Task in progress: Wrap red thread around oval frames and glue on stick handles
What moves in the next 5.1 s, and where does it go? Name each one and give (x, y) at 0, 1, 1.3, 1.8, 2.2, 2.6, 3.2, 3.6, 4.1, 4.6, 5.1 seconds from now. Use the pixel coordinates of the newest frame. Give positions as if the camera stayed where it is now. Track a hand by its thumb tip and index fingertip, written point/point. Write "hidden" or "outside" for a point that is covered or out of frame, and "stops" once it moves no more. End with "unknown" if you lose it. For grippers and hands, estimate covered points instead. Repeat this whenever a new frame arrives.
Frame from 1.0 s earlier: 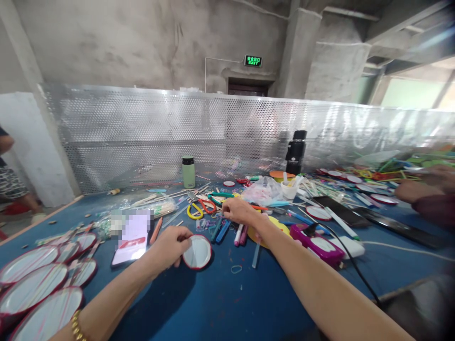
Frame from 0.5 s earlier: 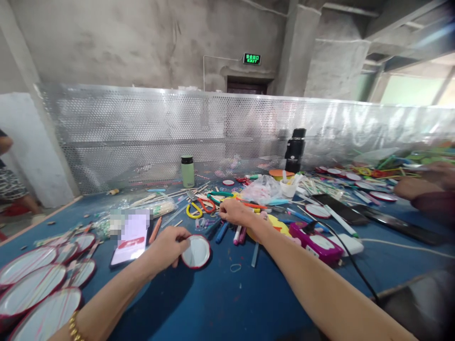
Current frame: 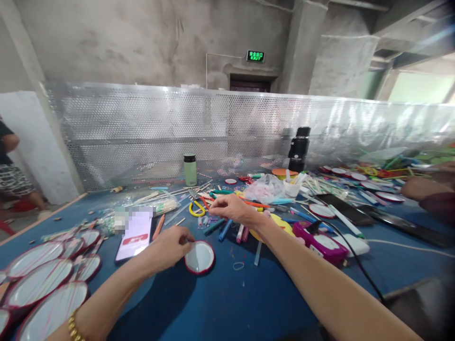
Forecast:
small round white frame with red rim: (200, 257) (200, 257) (200, 257) (200, 257) (197, 257) (202, 240) (202, 246) (201, 243) (186, 219) (178, 211) (184, 217)
thin elastic thread loop: (209, 210) (194, 220) (190, 217) (201, 227) (206, 235) (206, 238) hidden hidden hidden hidden hidden
left hand: (192, 242)/(194, 245) (190, 227)/(189, 233) (186, 218)/(187, 222) (194, 274)/(193, 246) (201, 280)/(198, 252) (203, 261)/(206, 231) (202, 265)/(214, 227) (201, 259)/(209, 234) (187, 226)/(189, 211) (184, 220)/(181, 204) (195, 226)/(189, 210)
right hand: (209, 211)/(211, 215) (194, 221)/(197, 225) (194, 223)/(196, 229) (203, 233)/(203, 229) (206, 255)/(201, 230) (210, 245)/(203, 230) (210, 252)/(202, 240) (207, 242)/(206, 242) (197, 214)/(201, 224) (190, 225)/(194, 226) (190, 218)/(197, 227)

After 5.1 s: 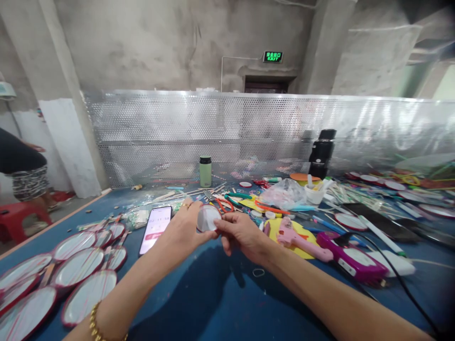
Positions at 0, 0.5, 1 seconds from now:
left hand: (214, 228)/(208, 211) (205, 215)/(201, 221) (204, 215)/(200, 220)
right hand: (211, 220)/(216, 230) (216, 209)/(218, 215) (215, 218)/(213, 216)

